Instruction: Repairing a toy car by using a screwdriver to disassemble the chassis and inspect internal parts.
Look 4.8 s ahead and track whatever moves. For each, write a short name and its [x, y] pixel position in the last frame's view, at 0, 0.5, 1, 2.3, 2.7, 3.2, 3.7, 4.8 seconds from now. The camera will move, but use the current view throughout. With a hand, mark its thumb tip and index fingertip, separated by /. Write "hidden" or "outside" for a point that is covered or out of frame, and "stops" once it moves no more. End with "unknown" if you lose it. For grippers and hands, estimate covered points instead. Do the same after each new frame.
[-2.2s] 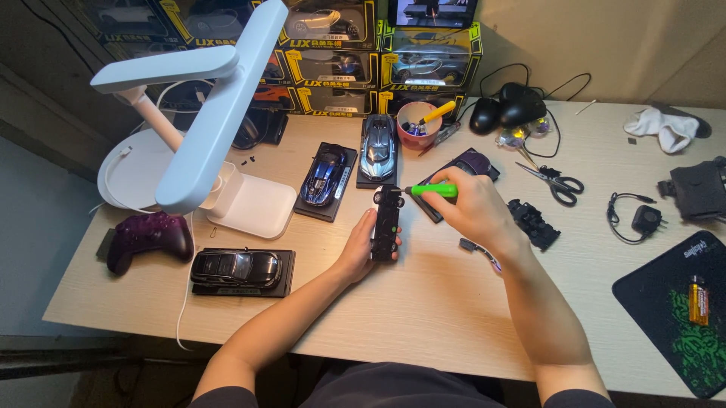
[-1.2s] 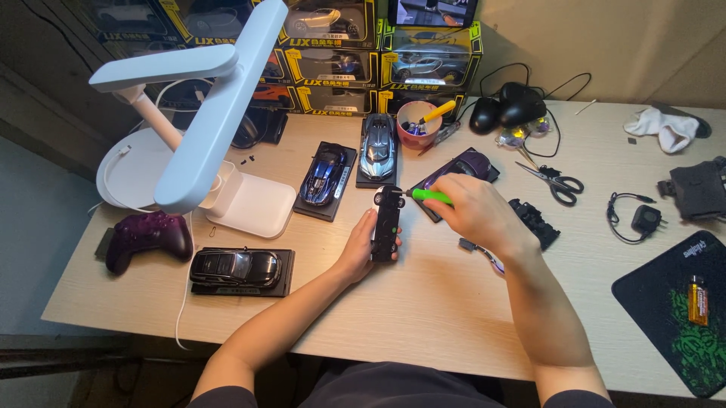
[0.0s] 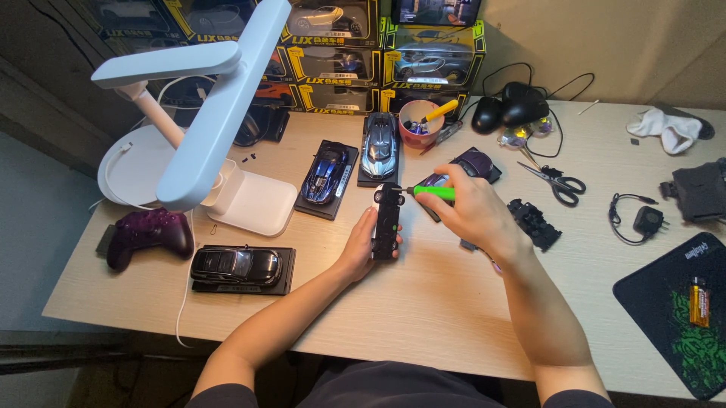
green screwdriver: [431, 192] [429, 190] [428, 192] [405, 211] stops
left hand: [376, 209]/[390, 209] [376, 209]/[390, 206] [379, 209]/[395, 214] [361, 200]/[393, 211] [365, 203]/[384, 205] [368, 206]/[384, 203] stops
right hand: [422, 196]/[437, 177] [433, 196]/[438, 187] [430, 194]/[427, 193] [411, 209]/[411, 206] [414, 210]/[416, 209] [411, 217]/[420, 213] [417, 219]/[409, 197] [414, 208]/[421, 176]

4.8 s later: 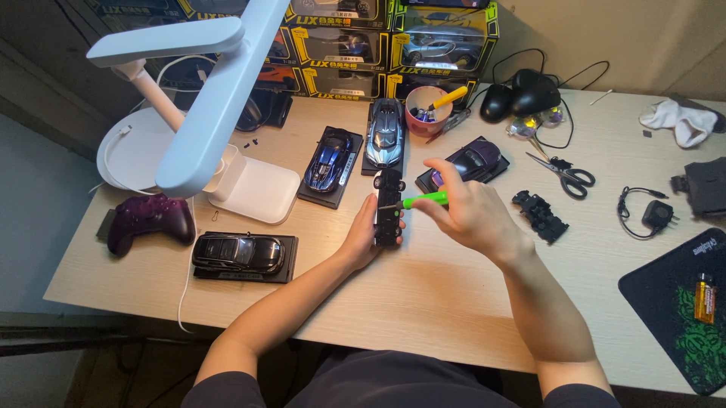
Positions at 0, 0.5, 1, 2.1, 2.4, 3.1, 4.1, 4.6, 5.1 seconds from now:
toy car with black chassis: [388, 207] [387, 206] [386, 206] [387, 207] [387, 207] [391, 207] [371, 202] [375, 202] [378, 203]
green screwdriver: [417, 202] [414, 204] [416, 205] [415, 207] [421, 199] [396, 211] [406, 210] [406, 210] [438, 185]
left hand: [374, 195]/[388, 198] [372, 193]/[387, 195] [373, 193]/[387, 196] [372, 193]/[387, 197] [373, 192]/[389, 195] [376, 198]/[389, 192] [354, 189]/[381, 195] stops
right hand: [421, 198]/[429, 165] [422, 213]/[423, 180] [424, 198]/[425, 183] [421, 217]/[418, 187] [423, 201]/[426, 187] [388, 214]/[391, 209] [412, 216]/[417, 217] [408, 214]/[408, 212] [434, 167]/[452, 179]

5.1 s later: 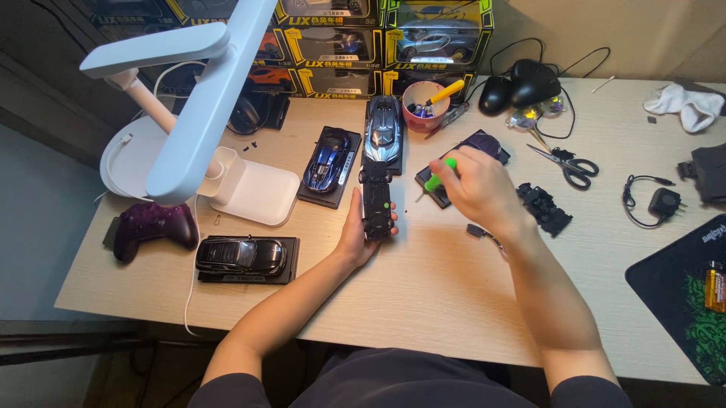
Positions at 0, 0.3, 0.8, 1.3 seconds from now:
green screwdriver: [434, 181] [440, 176] [411, 190] [412, 189]
right hand: [430, 162]/[448, 174] [444, 172]/[446, 169] [414, 188]/[415, 183] [415, 184]/[418, 181]

